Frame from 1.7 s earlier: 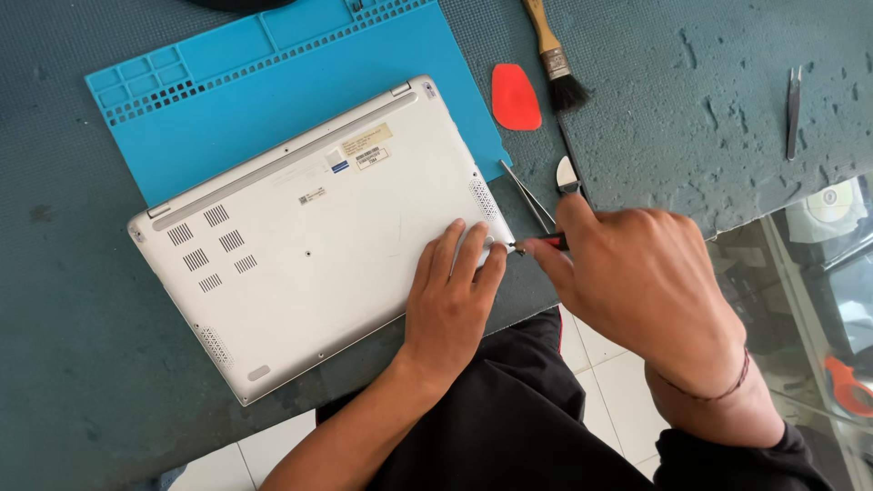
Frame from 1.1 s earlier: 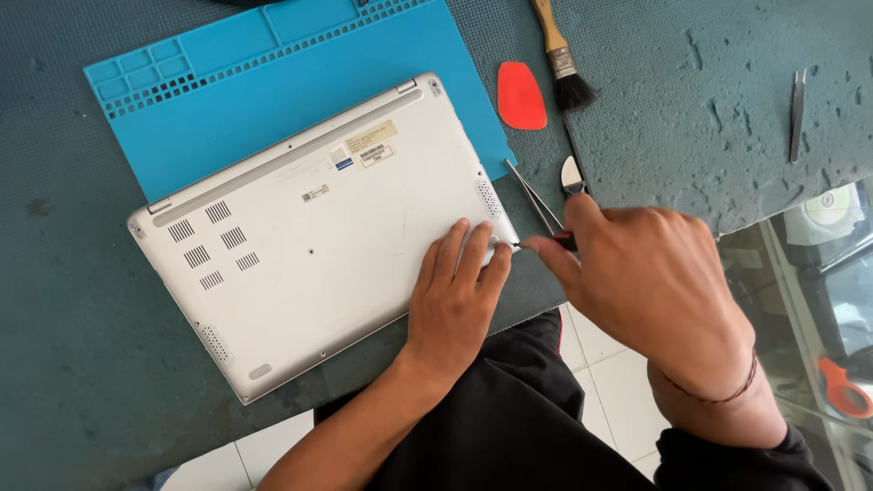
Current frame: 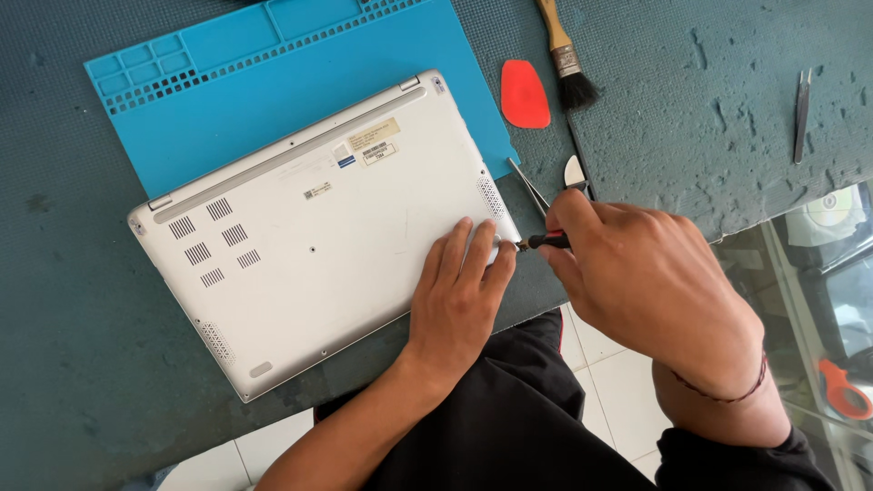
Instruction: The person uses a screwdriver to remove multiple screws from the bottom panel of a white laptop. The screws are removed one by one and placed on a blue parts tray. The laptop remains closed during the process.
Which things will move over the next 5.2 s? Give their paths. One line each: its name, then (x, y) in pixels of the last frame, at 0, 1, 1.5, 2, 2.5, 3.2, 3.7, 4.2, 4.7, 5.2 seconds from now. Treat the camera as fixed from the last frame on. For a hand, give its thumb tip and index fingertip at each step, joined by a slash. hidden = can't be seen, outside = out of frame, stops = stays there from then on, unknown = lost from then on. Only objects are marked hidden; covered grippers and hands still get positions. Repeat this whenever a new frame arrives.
black and red screwdriver: (550, 240) (553, 241) (552, 240) (585, 238) (531, 279) (503, 312) (509, 324) (510, 327) (510, 342) (492, 293)
left hand: (498, 254)/(506, 246) (490, 255)/(503, 234) (482, 261)/(500, 238) (493, 272)/(479, 222) (476, 313)/(464, 269) (440, 334)/(441, 325) (411, 334)/(423, 332) (426, 349)/(431, 342) (427, 357)/(431, 353) (431, 300)/(424, 297)
right hand: (553, 253)/(576, 232) (549, 252)/(587, 231) (540, 251)/(579, 226) (600, 241)/(604, 229) (552, 269)/(549, 269) (510, 305)/(517, 304) (531, 316)/(534, 316) (528, 316)/(535, 314) (523, 340)/(530, 330) (493, 291)/(507, 283)

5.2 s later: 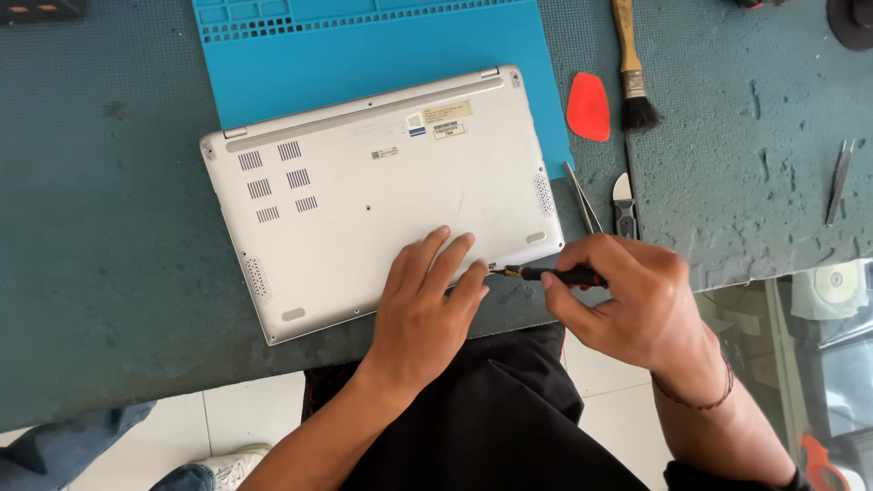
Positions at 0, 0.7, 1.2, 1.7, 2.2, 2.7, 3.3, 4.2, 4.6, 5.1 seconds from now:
black and red screwdriver: (548, 276) (527, 277) (527, 276) (520, 279) (525, 273) (517, 274) (516, 277) (521, 276) (517, 278) (517, 271)
left hand: (481, 276)/(477, 270) (468, 263)/(473, 268) (472, 262)/(472, 266) stops
right hand: (550, 274)/(565, 268) (508, 275)/(540, 276) (509, 283)/(569, 286) (524, 292)/(530, 275) (511, 289)/(534, 254) (513, 282)/(548, 287) (524, 293)/(537, 287) (533, 291)/(540, 275) (521, 293)/(541, 285) (507, 280)/(555, 280)

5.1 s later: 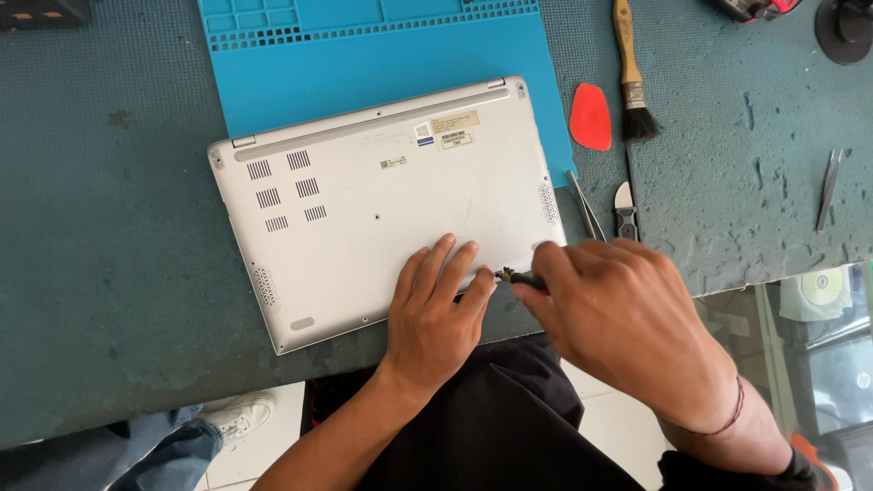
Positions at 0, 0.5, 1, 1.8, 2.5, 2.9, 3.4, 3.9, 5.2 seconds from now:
black and red screwdriver: (527, 280) (531, 283) (502, 316) (485, 313) (473, 306) (452, 312) (444, 292) (385, 294) (315, 318)
white laptop: (387, 213) (387, 213) (387, 213) (387, 213) (387, 213) (387, 213) (387, 211) (386, 190) (372, 198)
left hand: (486, 272)/(483, 277) (495, 282)/(485, 267) (449, 333)/(446, 321) (401, 338)/(407, 329) (400, 345)/(386, 343) (369, 340)/(379, 350) (346, 334)/(271, 277) (335, 306)/(272, 249) (339, 311)/(326, 307)
right hand: (517, 288)/(564, 288) (526, 292)/(560, 288) (515, 327)/(519, 311) (501, 306)/(510, 297) (479, 299)/(495, 289) (454, 298)/(471, 294) (450, 285)/(470, 273) (384, 289)/(400, 286) (299, 324)/(357, 317)

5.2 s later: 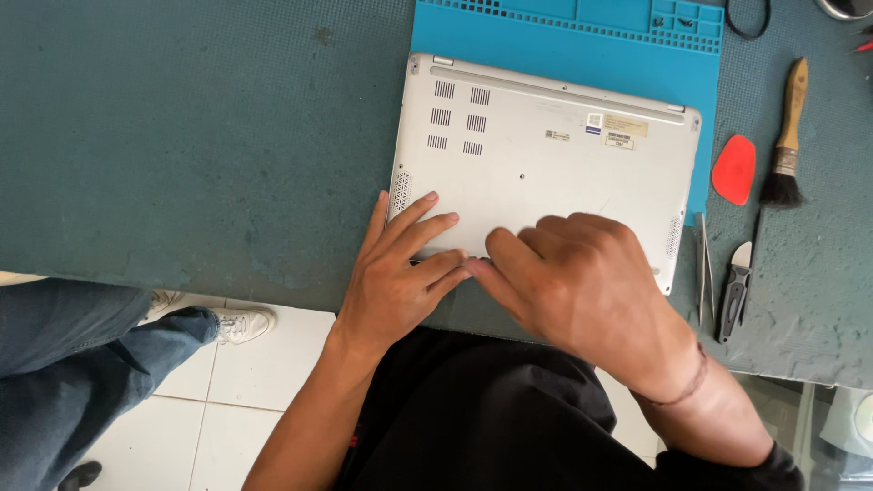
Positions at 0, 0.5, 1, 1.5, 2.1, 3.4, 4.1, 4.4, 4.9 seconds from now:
right hand: (468, 261)/(527, 272) (500, 278)/(499, 248) (500, 276)/(492, 250) (489, 280)/(508, 276) (466, 273)/(537, 274) (492, 276)/(498, 244) (492, 286)/(523, 287) (490, 282)/(527, 283) (491, 290)/(490, 258)

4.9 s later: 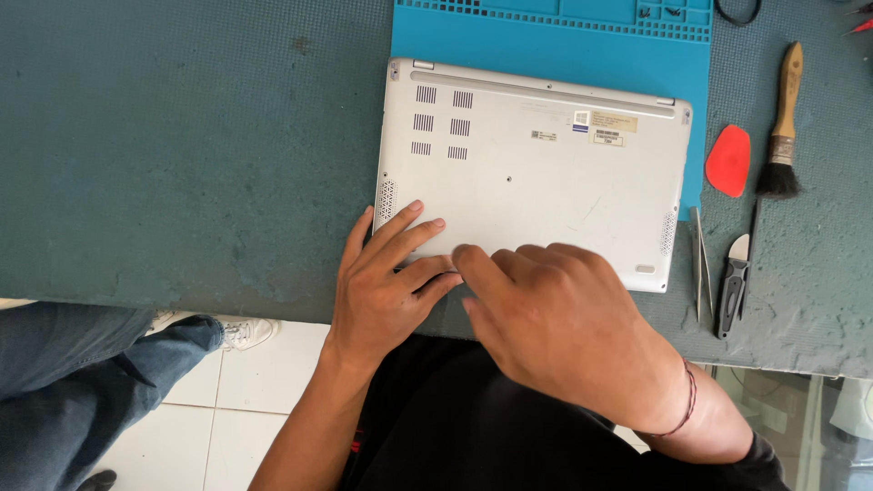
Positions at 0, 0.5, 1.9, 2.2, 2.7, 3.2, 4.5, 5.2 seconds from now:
black and red screwdriver: (470, 276) (469, 276) (542, 262) (553, 287) (551, 292) (588, 297) (488, 261) (371, 260)
left hand: (463, 267)/(448, 266) (462, 269)/(448, 266) (492, 289)/(458, 236) (516, 295)/(518, 282) (514, 289)/(522, 288) (512, 284)/(502, 292) (449, 304)/(401, 248) (395, 257)/(374, 231)
right hand: (476, 299)/(473, 267) (461, 296)/(506, 289) (549, 256)/(555, 259) (579, 267)/(561, 278) (570, 281)/(571, 297) (628, 290)/(612, 295) (475, 271)/(497, 241) (361, 255)/(364, 243)

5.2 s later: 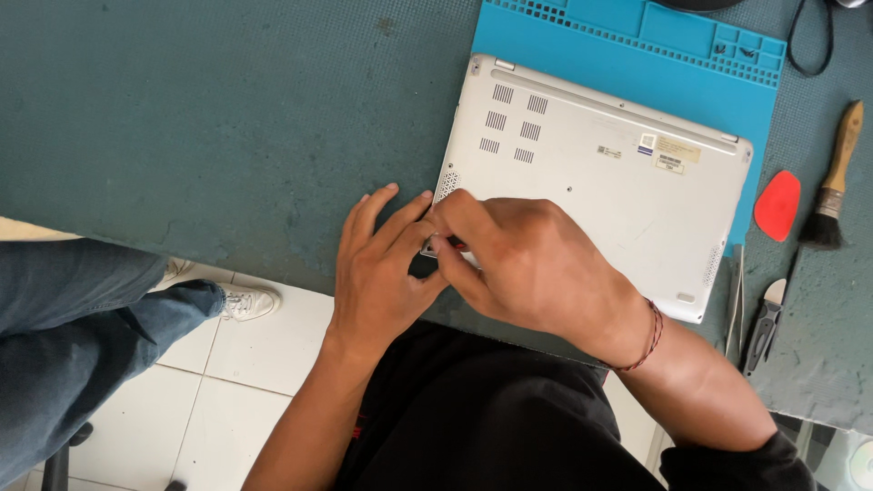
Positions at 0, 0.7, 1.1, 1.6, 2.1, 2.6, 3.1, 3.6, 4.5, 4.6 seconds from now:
left hand: (454, 247)/(440, 218) (441, 248)/(444, 215) (443, 246)/(443, 218) (439, 248)/(440, 222) (445, 248)/(441, 216) (427, 244)/(442, 213) (443, 247)/(442, 213) stops
right hand: (444, 238)/(450, 226) (428, 260)/(456, 239) (472, 248)/(449, 244) (427, 255)/(464, 242) (481, 238)/(452, 238) (471, 237)/(448, 226) (472, 264)/(439, 215) (474, 240)/(455, 225) (479, 252)/(436, 217) (455, 242)/(448, 218)

